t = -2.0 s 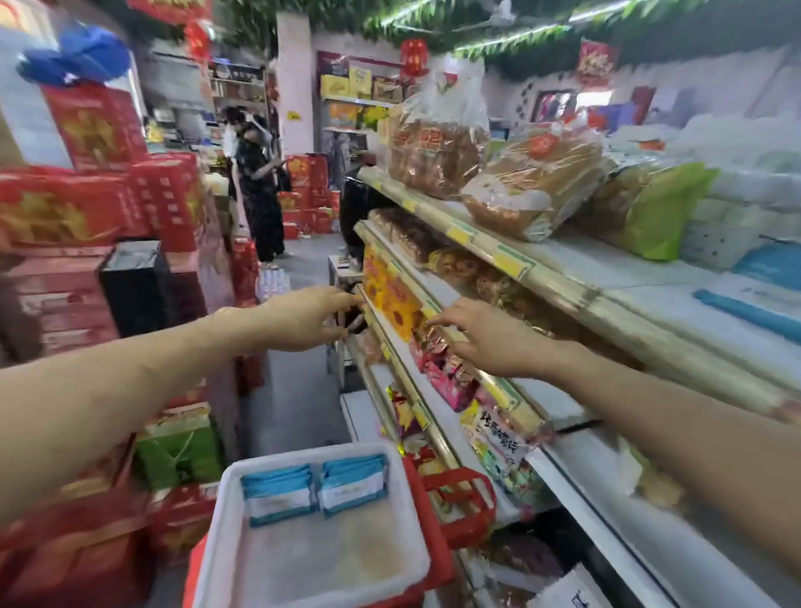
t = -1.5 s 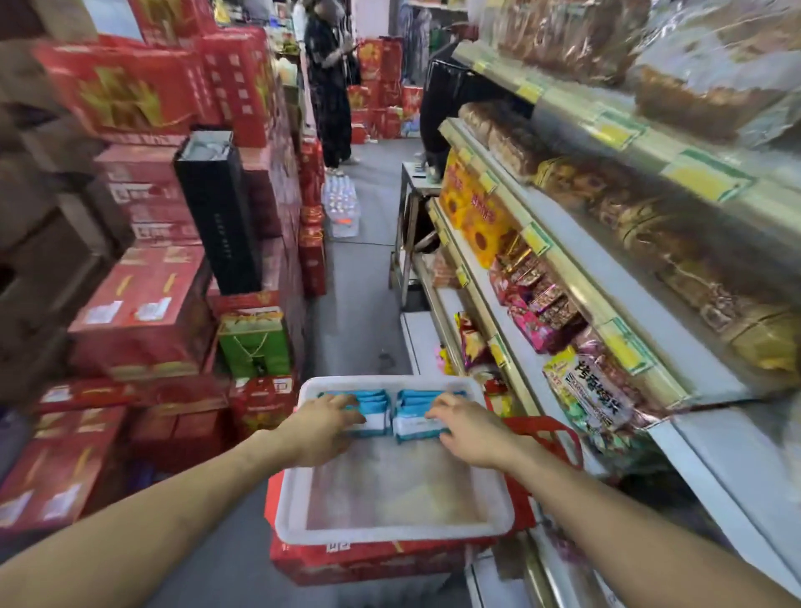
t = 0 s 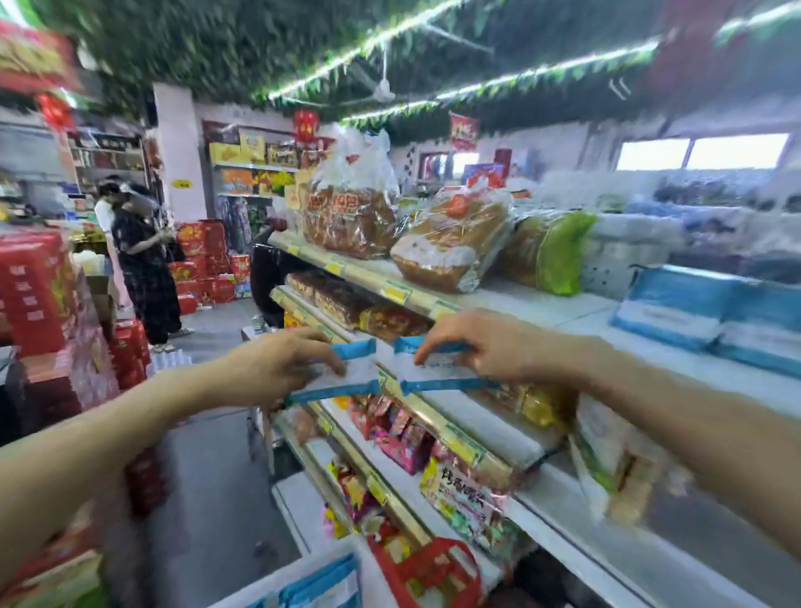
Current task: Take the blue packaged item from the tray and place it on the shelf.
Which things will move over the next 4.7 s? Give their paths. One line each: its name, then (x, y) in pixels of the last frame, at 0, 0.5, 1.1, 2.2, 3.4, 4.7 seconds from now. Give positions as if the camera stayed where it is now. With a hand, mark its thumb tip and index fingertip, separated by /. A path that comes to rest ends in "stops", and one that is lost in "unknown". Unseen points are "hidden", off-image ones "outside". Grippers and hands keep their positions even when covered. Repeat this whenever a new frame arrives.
blue and white wipes pack: (335, 374) (786, 275) outside outside hidden hidden
blue and white wipes pack: (443, 365) outside outside hidden hidden hidden
blue and white wipes pack: hidden hidden hidden hidden (342, 600) outside
left hand: (312, 375)/(345, 373) (725, 272)/(799, 274) outside outside (337, 409)/(334, 379) outside
right hand: (469, 361)/(420, 361) outside outside outside (377, 415)/(367, 379) outside

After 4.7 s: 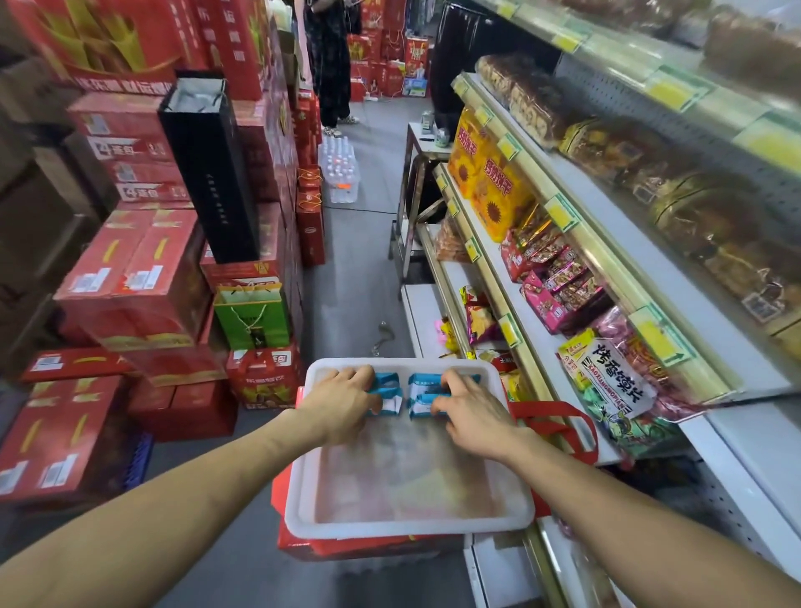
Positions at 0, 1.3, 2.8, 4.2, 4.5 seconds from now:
blue and white wipes pack: hidden hidden hidden (467, 407) (440, 396)
left hand: (361, 418)/(377, 408) outside unknown

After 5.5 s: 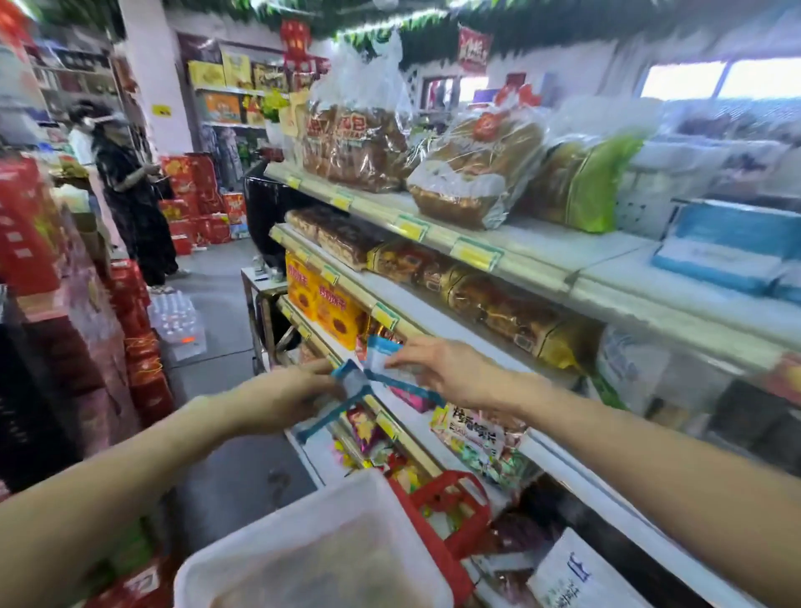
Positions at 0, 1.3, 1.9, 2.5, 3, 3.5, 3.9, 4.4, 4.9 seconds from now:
blue and white wipes pack: (332, 401) (689, 214) outside outside (736, 250) (731, 244) (721, 240) stops
blue and white wipes pack: (403, 371) outside outside outside stops
left hand: (311, 409)/(342, 401) (627, 230)/(721, 223) (746, 240)/outside (764, 234)/outside (691, 261)/(764, 266) (707, 256)/(777, 257) (692, 256)/(750, 203) (704, 266)/(728, 209) (708, 264)/(733, 204)
right hand: (424, 378)/(394, 368) outside outside outside outside outside outside (728, 272)/(766, 220) (731, 266)/(769, 212)

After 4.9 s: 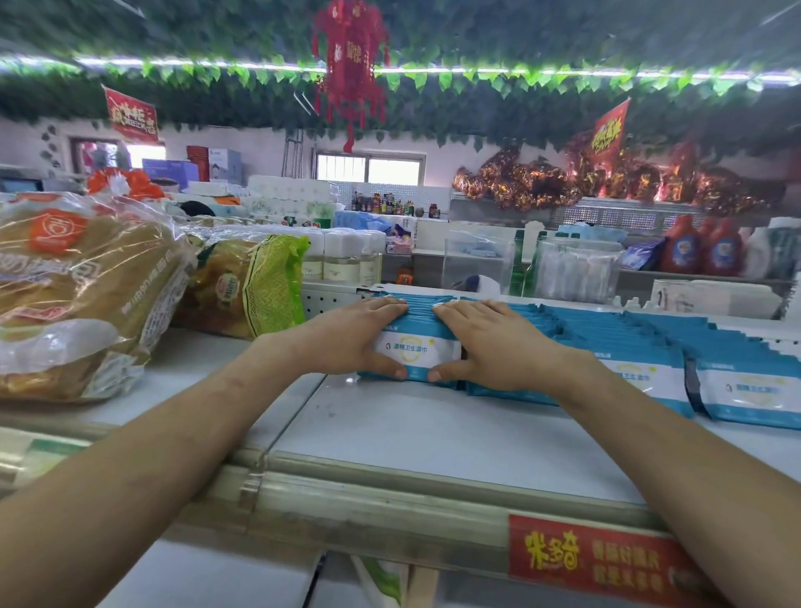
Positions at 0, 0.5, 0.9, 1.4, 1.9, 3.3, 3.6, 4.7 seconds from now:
blue and white wipes pack: (516, 382) (516, 382) (516, 382) (516, 382) (516, 382) (516, 382) (516, 382) (514, 366)
left hand: (409, 370)/(408, 299) (408, 369)/(401, 290) (396, 357)/(388, 289) (399, 355)/(401, 294) (417, 323)/(400, 295) (427, 340)/(416, 297) (428, 335)/(426, 281) (518, 379)/(512, 306)
right hand: (427, 370)/(435, 305) (424, 368)/(433, 308) (420, 369)/(428, 306) (426, 370)/(432, 317) (425, 371)/(435, 316) (428, 371)/(439, 326) (445, 338)/(452, 278) (568, 387)/(556, 303)

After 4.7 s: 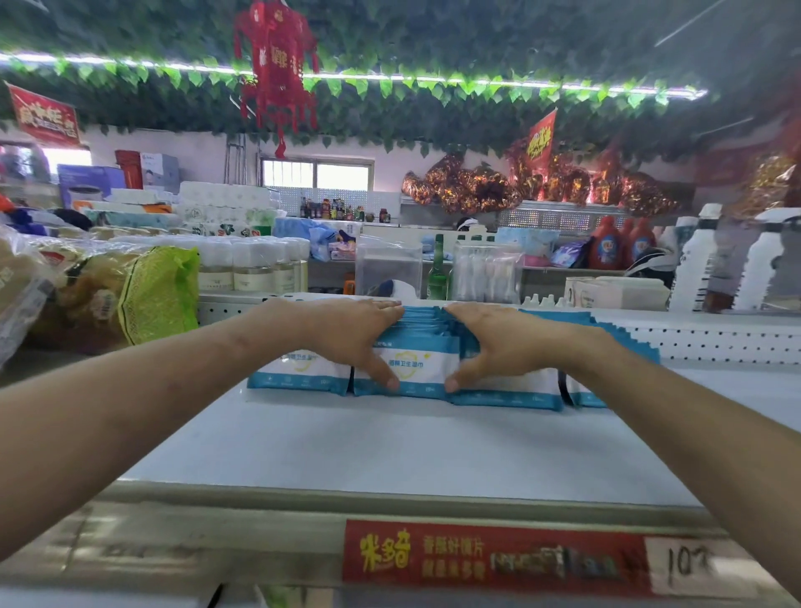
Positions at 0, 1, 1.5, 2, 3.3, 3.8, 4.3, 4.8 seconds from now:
blue and white wipes pack: (601, 390) (601, 390) (611, 382) (598, 374) (599, 375) (609, 374) (611, 384) hidden
blue and white wipes pack: (407, 369) (397, 384) (397, 384) (397, 384) (397, 384) (397, 384) (397, 384) (406, 366)
left hand: (400, 382)/(404, 310) (494, 392)/(480, 327) (604, 400)/(568, 332) (600, 393)/(575, 325) (601, 394)/(577, 321) (574, 379)/(551, 305) (479, 379)/(474, 303) (383, 387)/(393, 310)
right hand: (445, 387)/(444, 305) (530, 391)/(514, 315) (643, 404)/(610, 320) (633, 395)/(602, 319) (618, 384)/(588, 331) (610, 385)/(578, 307) (521, 389)/(504, 310) (430, 386)/(425, 314)

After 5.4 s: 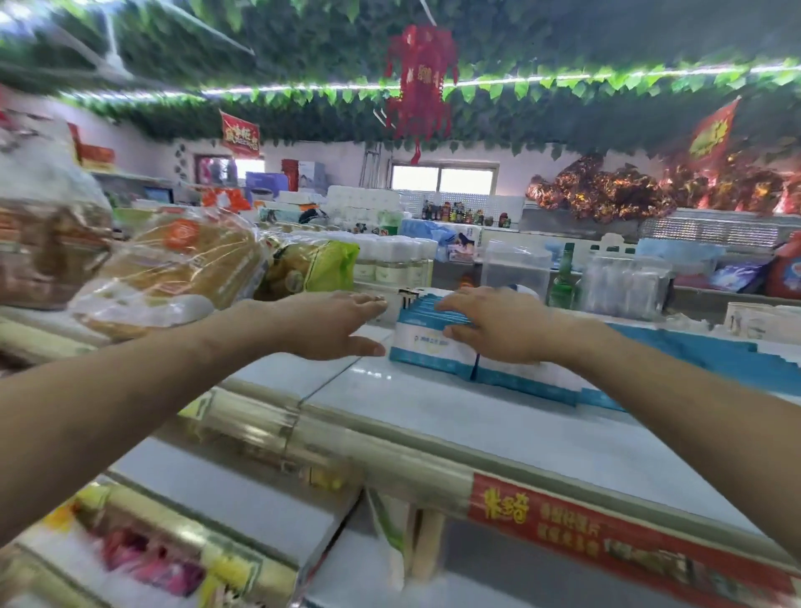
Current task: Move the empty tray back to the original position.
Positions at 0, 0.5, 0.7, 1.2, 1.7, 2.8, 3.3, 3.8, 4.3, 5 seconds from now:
left hand: (388, 348)/(393, 293) outside outside unknown
right hand: (443, 328)/(435, 304) (46, 481)/(10, 454) outside outside outside unknown

